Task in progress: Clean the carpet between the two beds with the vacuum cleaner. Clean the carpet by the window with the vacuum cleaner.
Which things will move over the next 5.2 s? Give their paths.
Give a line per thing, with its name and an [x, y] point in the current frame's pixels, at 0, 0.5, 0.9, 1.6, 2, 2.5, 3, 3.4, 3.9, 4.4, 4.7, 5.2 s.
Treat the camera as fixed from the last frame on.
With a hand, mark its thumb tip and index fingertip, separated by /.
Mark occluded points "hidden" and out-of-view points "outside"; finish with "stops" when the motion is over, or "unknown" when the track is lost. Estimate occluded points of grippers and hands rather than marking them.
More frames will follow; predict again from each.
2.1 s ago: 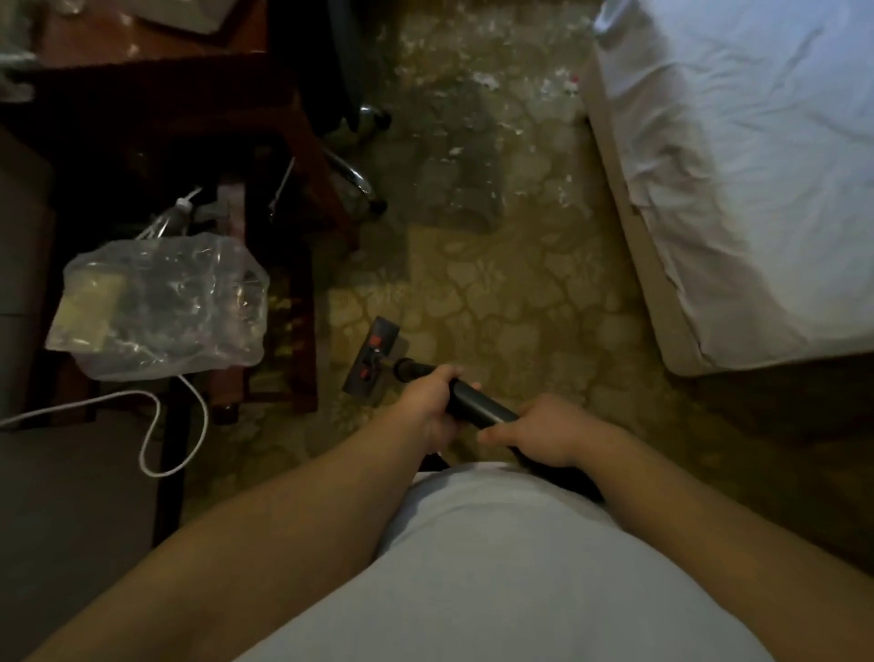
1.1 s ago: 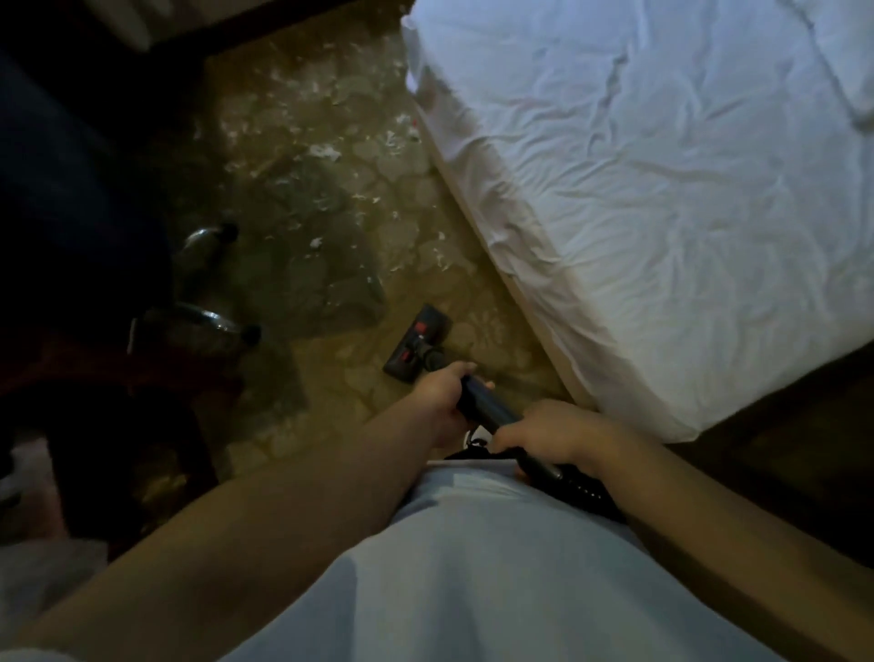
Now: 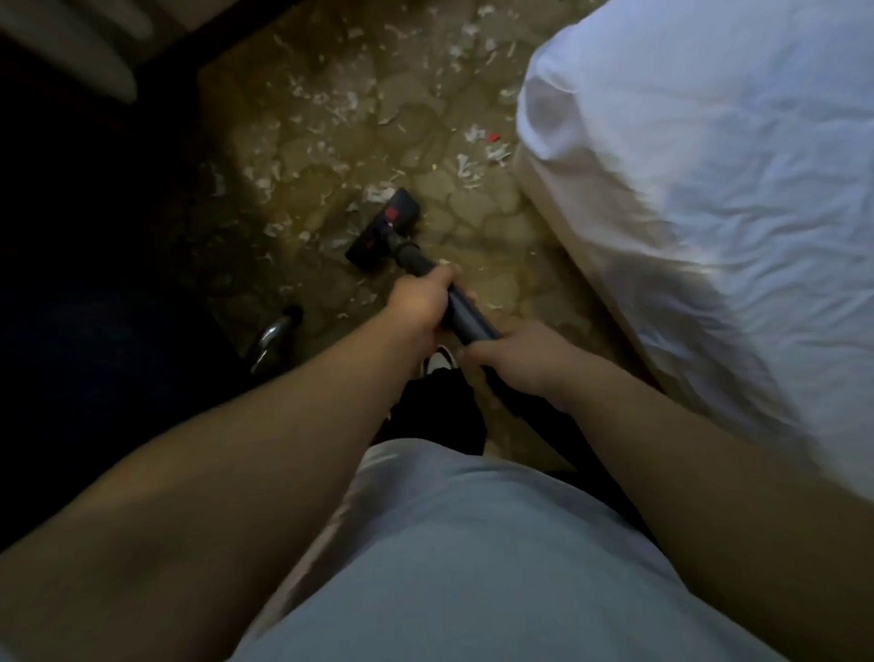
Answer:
black vacuum cleaner wand with floor nozzle: [460, 313] [355, 256] [496, 339] [708, 499] [562, 453] [361, 346] [287, 298] [301, 307] [576, 426] outside [699, 590] [509, 272]
left hand: [458, 274]/[456, 288] [354, 217]/[357, 219] [497, 301]/[499, 309] [680, 437]/[695, 454] [540, 398]/[550, 410] [350, 304]/[353, 308] [276, 258]/[280, 262] [291, 266]/[295, 270] [582, 373]/[582, 390] [760, 607]/[773, 630] [708, 528]/[714, 550] [518, 225]/[512, 233]
right hand: [460, 358]/[479, 368] [348, 292]/[368, 302] [497, 390]/[502, 396] [732, 574]/[737, 568] [570, 514]/[585, 511] [359, 392]/[377, 392] [286, 337]/[303, 335] [300, 343]/[321, 343] [562, 467]/[569, 476] outside [689, 640]/[688, 648] [492, 300]/[498, 318]

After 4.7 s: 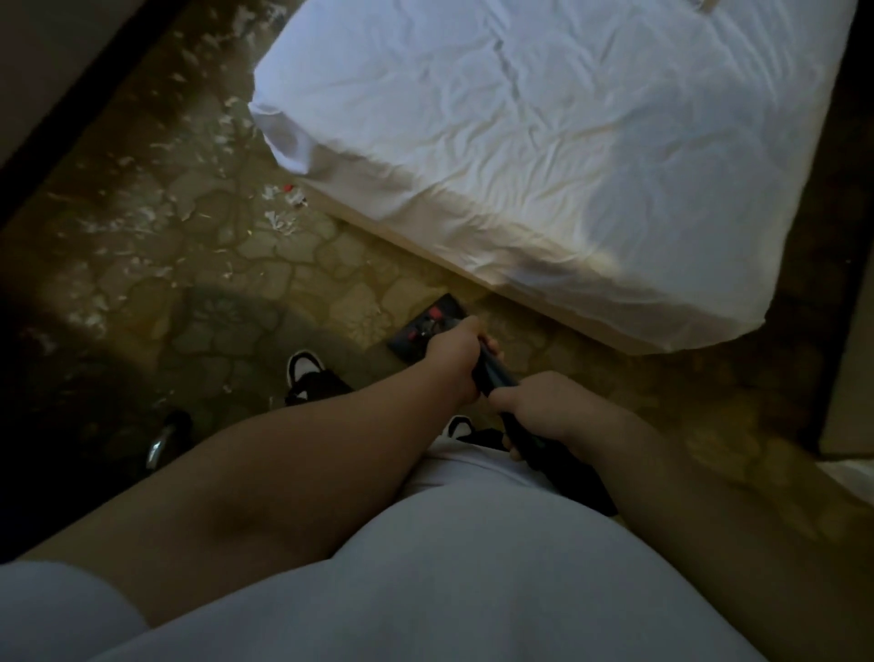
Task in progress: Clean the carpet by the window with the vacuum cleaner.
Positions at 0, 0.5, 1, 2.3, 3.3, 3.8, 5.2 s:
black vacuum cleaner wand with floor nozzle: [490, 374] [240, 231] [168, 172] [557, 396] [83, 247] [131, 243] [421, 273]
left hand: [487, 334]/[487, 341] [242, 201]/[234, 206] [177, 148]/[165, 147] [570, 369]/[570, 372] [77, 232]/[67, 230] [111, 236]/[111, 235] [385, 274]/[391, 272]
right hand: [487, 406]/[502, 419] [224, 251]/[243, 265] [144, 189]/[173, 205] [540, 415]/[538, 436] [76, 267]/[117, 269] [132, 250]/[162, 245] [456, 274]/[470, 259]

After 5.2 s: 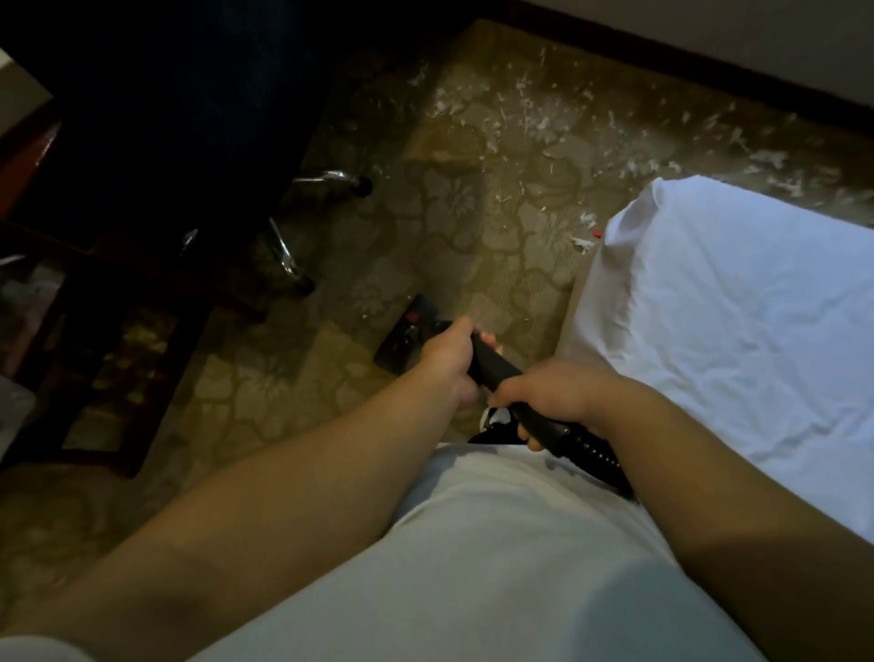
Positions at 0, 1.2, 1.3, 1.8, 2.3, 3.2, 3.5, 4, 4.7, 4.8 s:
black vacuum cleaner wand with floor nozzle: [489, 366] [393, 313] [423, 322] [595, 349] [611, 234] outside outside outside outside outside
left hand: [486, 330]/[488, 336] [412, 291]/[410, 293] [440, 299]/[438, 303] [612, 325]/[612, 324] [626, 222]/[627, 217] outside outside outside outside outside
right hand: [488, 402]/[512, 417] [363, 330]/[381, 358] [395, 337]/[411, 365] [573, 364]/[575, 393] [598, 233]/[594, 261] outside outside outside outside outside

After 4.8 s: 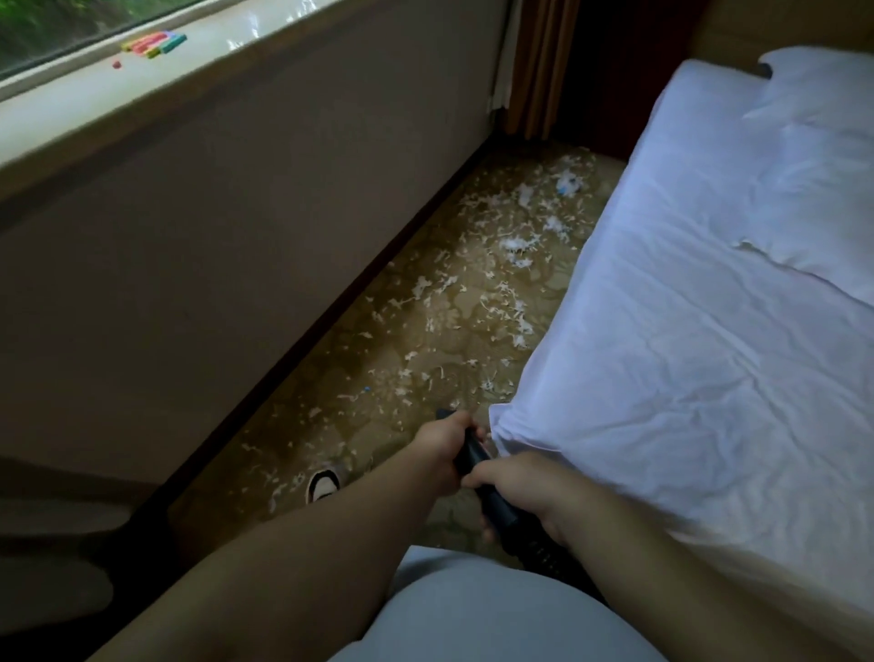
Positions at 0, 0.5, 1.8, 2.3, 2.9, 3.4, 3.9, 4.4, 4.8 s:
black vacuum cleaner wand with floor nozzle: [472, 455] [298, 358] [382, 412] [459, 555] [309, 458] [207, 407] [284, 418] [478, 504] [432, 499]
left hand: [477, 428]/[480, 434] [313, 339]/[315, 343] [402, 395]/[399, 398] [477, 528]/[477, 532] [329, 432]/[325, 439] [215, 384]/[217, 387] [293, 391]/[299, 398] [485, 481]/[487, 484] [436, 469]/[436, 477]
right hand: [466, 484]/[476, 496] [279, 371]/[292, 387] [351, 417]/[364, 442] [431, 572]/[446, 595] [284, 475]/[297, 500] [186, 422]/[207, 436] [264, 431]/[281, 450] [470, 526]/[485, 553] [421, 520]/[440, 547]

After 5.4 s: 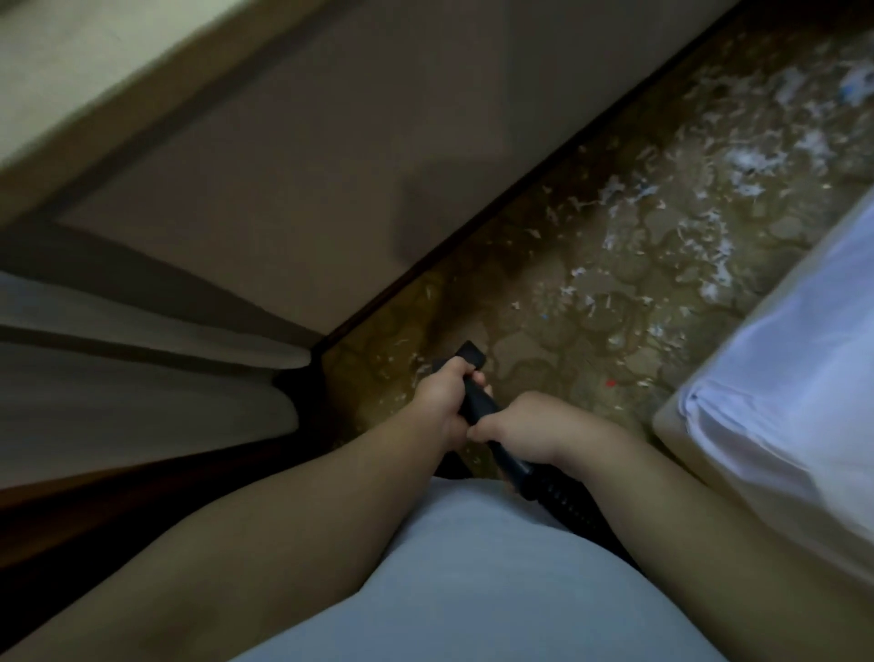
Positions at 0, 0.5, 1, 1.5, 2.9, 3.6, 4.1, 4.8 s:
black vacuum cleaner wand with floor nozzle: [477, 404] [401, 381] [517, 442] [709, 551] [393, 636] [686, 469] [677, 445] [411, 503]
left hand: [477, 368]/[484, 373] [396, 348]/[402, 351] [504, 402]/[512, 408] [674, 499]/[684, 509] [363, 602]/[370, 603] [646, 437]/[658, 443] [645, 412]/[646, 412] [389, 470]/[395, 474]
right hand: [471, 432]/[492, 440] [394, 406]/[414, 415] [521, 476]/[539, 483] [740, 600]/[756, 605] outside/[434, 654] [728, 502]/[746, 495] [711, 480]/[728, 474] [429, 540]/[449, 530]

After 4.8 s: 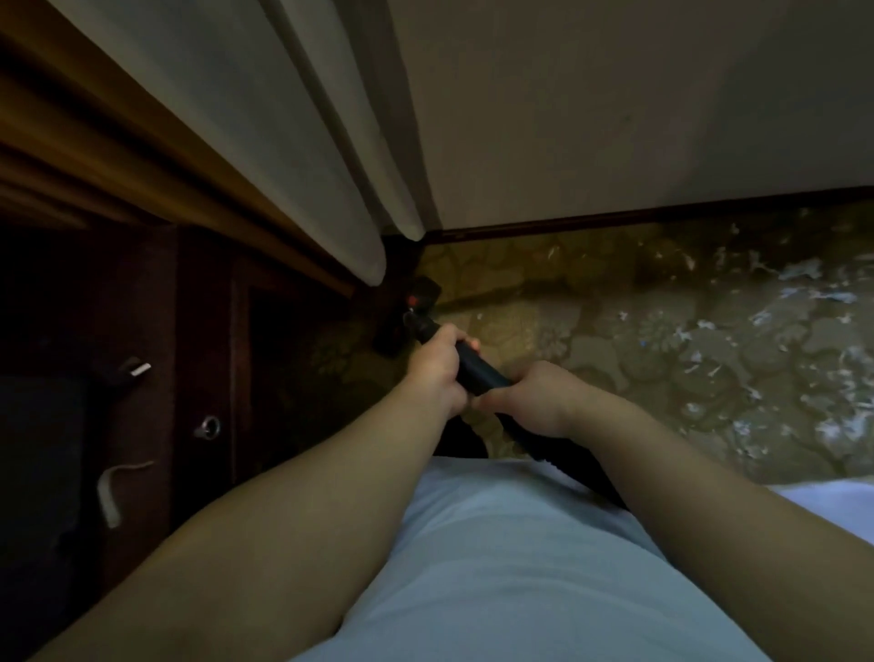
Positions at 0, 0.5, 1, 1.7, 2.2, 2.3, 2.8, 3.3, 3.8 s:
black vacuum cleaner wand with floor nozzle: [475, 371] [406, 333] [550, 406] [714, 593] [518, 510] [479, 484] [370, 467] [405, 529] [610, 597]
left hand: [471, 336]/[473, 342] [404, 306]/[406, 309] [548, 369]/[550, 376] [701, 542]/[692, 534] [506, 467]/[506, 468] [469, 444]/[472, 444] [351, 429]/[361, 431] [379, 494]/[386, 498] [572, 543]/[583, 554]
right hand: [477, 404]/[494, 413] [409, 355]/[430, 356] [546, 441]/[565, 446] [743, 659]/[768, 651] [518, 556]/[551, 552] [476, 526]/[508, 524] [362, 510]/[385, 500] [419, 576]/[430, 564] [660, 660]/[673, 652]

